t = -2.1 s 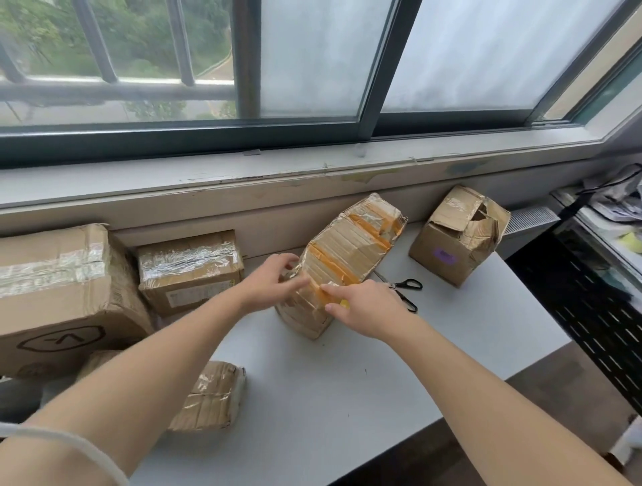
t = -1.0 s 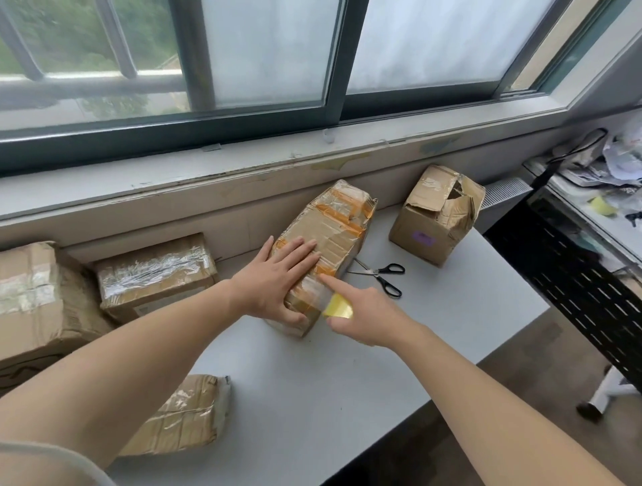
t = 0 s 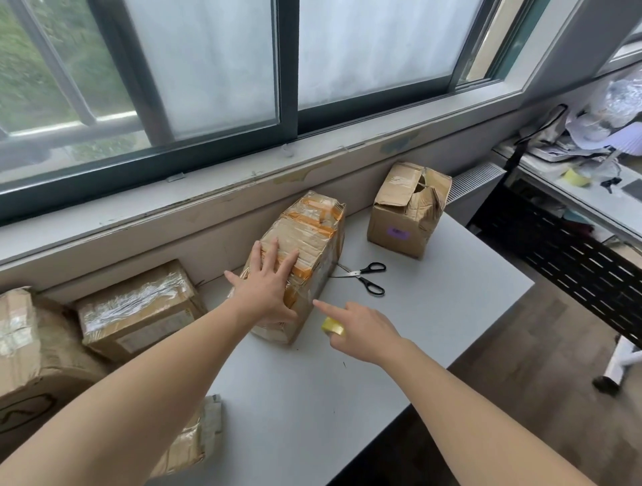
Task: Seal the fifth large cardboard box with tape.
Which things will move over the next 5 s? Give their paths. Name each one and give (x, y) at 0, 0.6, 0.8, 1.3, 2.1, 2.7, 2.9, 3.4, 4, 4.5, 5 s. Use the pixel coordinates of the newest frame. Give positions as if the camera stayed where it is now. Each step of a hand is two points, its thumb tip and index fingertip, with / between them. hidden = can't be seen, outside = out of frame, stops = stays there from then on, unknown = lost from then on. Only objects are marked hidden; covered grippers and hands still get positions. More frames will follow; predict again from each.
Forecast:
cardboard box with orange tape stripes: (299, 263) (308, 263) (311, 286) (293, 285) (294, 290) (302, 293) (303, 291) (306, 288) (302, 276) (314, 297) (306, 293)
yellow roll of clear tape: (338, 329) (340, 285) (325, 318) (329, 327) (353, 340) (352, 347) (351, 349) (352, 348) (345, 302) (303, 283) (317, 294)
left hand: (297, 316)/(297, 250) (284, 280)/(284, 236) (273, 315)/(281, 269) (252, 309)/(253, 276) (244, 295)/(259, 292) (265, 304)/(254, 289) (291, 320)/(267, 262) (330, 336)/(310, 273) (310, 295)/(301, 262) (293, 297)/(283, 260) (297, 311)/(300, 268)
right hand: (330, 329)/(313, 296) (322, 281)/(311, 249) (308, 313)/(292, 288) (306, 320)/(285, 295) (340, 342)/(321, 315) (339, 345)/(321, 316) (339, 346)/(322, 315) (341, 346)/(325, 317) (327, 297)/(315, 255) (289, 284)/(279, 251) (301, 283)/(286, 258)

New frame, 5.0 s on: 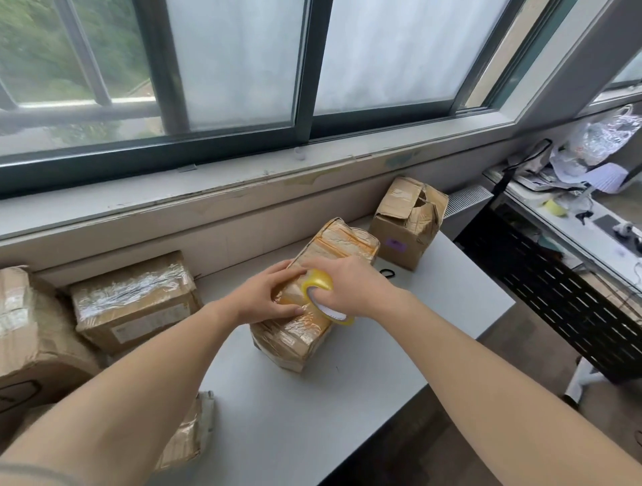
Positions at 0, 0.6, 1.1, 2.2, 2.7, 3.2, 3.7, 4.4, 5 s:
cardboard box with orange tape stripes: (311, 296) (318, 294) (321, 296) (315, 286) (300, 276) (300, 296) (301, 294) (313, 306) (319, 308)
yellow roll of clear tape: (326, 297) (368, 331) (358, 356) (332, 321) (318, 294) (304, 285) (362, 323) (354, 348) (361, 349)
left hand: (301, 312)/(307, 270) (304, 314)/(310, 269) (301, 316)/(309, 270) (294, 287)/(283, 254) (309, 292)/(276, 253) (278, 305)/(271, 272) (265, 306)/(273, 284) (309, 289)/(315, 274) (317, 301)/(325, 280)
right hand: (312, 284)/(298, 259) (344, 310)/(323, 284) (339, 337)/(323, 308) (321, 322)/(318, 278) (306, 295)/(303, 259) (299, 285)/(287, 247) (343, 314)/(321, 282) (344, 345)/(325, 316) (349, 347)/(331, 318)

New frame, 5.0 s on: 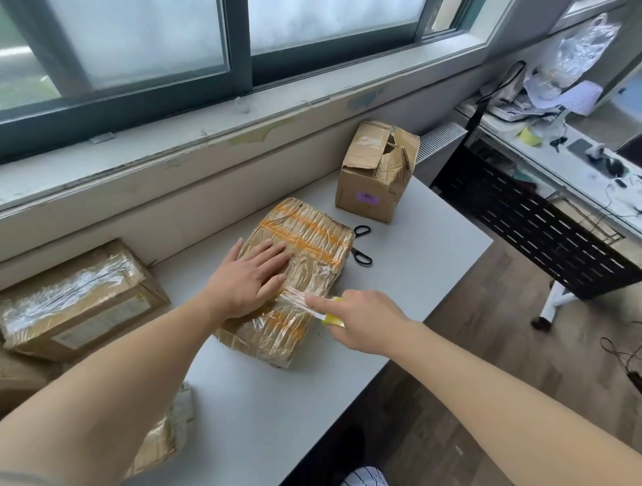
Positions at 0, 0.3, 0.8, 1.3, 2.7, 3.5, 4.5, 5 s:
cardboard box with orange tape stripes: (289, 279) (287, 278) (289, 277) (289, 275) (236, 264) (249, 266) (261, 256) (269, 256)
yellow roll of clear tape: (337, 316) (335, 320) (331, 322) (335, 326) (244, 252) (232, 263) (274, 322) (281, 321)
left hand: (284, 272)/(292, 247) (276, 270)/(282, 246) (281, 273)/(283, 243) (324, 325)/(308, 259) (204, 258)/(211, 222) (220, 271)/(189, 239) (236, 301)/(204, 230) (236, 301)/(242, 245)
right hand: (324, 315)/(301, 288) (322, 322)/(306, 290) (319, 325)/(310, 289) (331, 332)/(324, 286) (242, 258)/(228, 212) (219, 248)/(204, 212) (251, 313)/(238, 260) (261, 310)/(246, 258)

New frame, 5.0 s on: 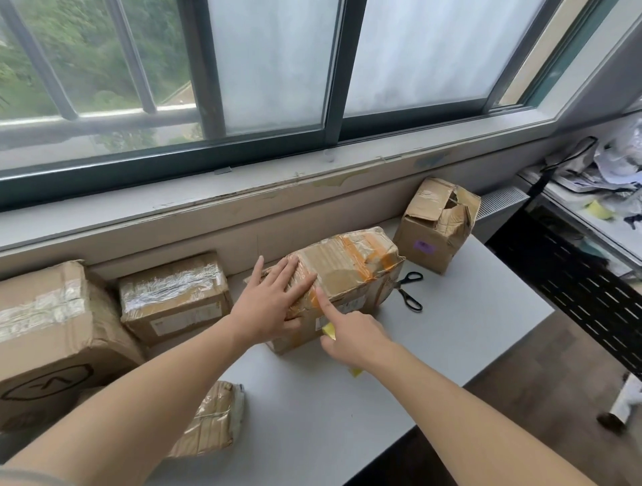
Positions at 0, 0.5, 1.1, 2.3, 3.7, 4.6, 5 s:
cardboard box with orange tape stripes: (335, 285) (331, 284) (326, 285) (323, 283) (329, 281) (319, 279) (334, 274)
yellow roll of clear tape: (339, 345) (329, 342) (334, 344) (341, 340) (341, 338) (354, 324) (352, 327)
left hand: (301, 319)/(313, 271) (299, 322)/(273, 258) (252, 272)/(255, 272) (253, 279)/(244, 287) (262, 284)/(268, 274) (235, 288)/(252, 293) (335, 329)/(327, 258)
right hand: (322, 331)/(317, 282) (316, 337)/(312, 285) (321, 334)/(318, 280) (328, 328)/(324, 277) (327, 325)/(321, 274) (343, 318)/(330, 272) (339, 324)/(330, 276)

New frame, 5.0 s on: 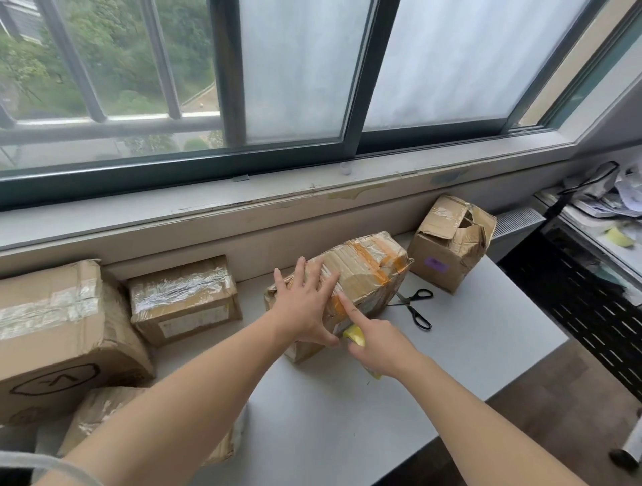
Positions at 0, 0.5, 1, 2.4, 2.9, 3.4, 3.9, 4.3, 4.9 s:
cardboard box with orange tape stripes: (343, 289) (329, 275) (344, 290) (332, 324) (335, 322) (342, 317) (351, 302) (353, 308) (357, 306)
yellow roll of clear tape: (359, 344) (377, 339) (407, 340) (394, 417) (390, 416) (392, 415) (383, 326) (346, 310) (401, 382)
left hand: (341, 345)/(337, 272) (313, 299)/(308, 251) (320, 305)/(305, 265) (302, 304)/(299, 322) (319, 326)/(300, 307) (365, 379)/(373, 330) (354, 308)/(346, 269) (322, 308)/(321, 281) (317, 303)/(323, 285)
right hand: (346, 340)/(339, 291) (363, 327)/(368, 282) (387, 324)/(376, 283) (372, 394)/(359, 355) (370, 393)/(359, 353) (371, 392)/(360, 353) (364, 314)/(357, 277) (333, 321)/(324, 281) (377, 364)/(367, 310)

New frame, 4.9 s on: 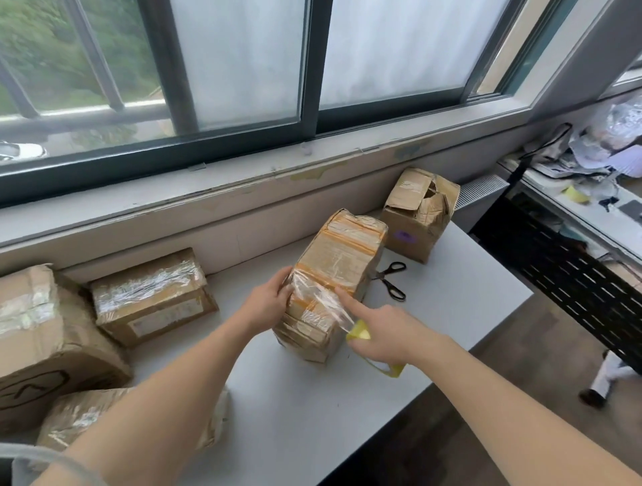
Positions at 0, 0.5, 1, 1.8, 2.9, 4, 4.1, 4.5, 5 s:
cardboard box with orange tape stripes: (329, 283) (336, 287) (343, 284) (312, 262) (314, 278) (314, 288) (316, 286) (310, 278) (307, 313)
yellow roll of clear tape: (373, 348) (373, 362) (364, 358) (315, 296) (377, 344) (344, 356) (343, 353) (361, 325) (323, 279)
left hand: (289, 284)/(294, 266) (314, 289)/(319, 279) (329, 304)/(306, 254) (298, 307)/(286, 253) (275, 300)/(272, 277) (310, 346)/(307, 298) (309, 352)/(306, 294) (320, 346)/(323, 282) (318, 330)/(314, 257)
right hand: (349, 334)/(336, 283) (351, 351)/(336, 307) (344, 349)/(332, 303) (302, 304)/(306, 251) (347, 340)/(332, 290) (334, 355)/(316, 323) (334, 356)/(317, 321) (345, 322)/(325, 289) (293, 281)/(276, 241)

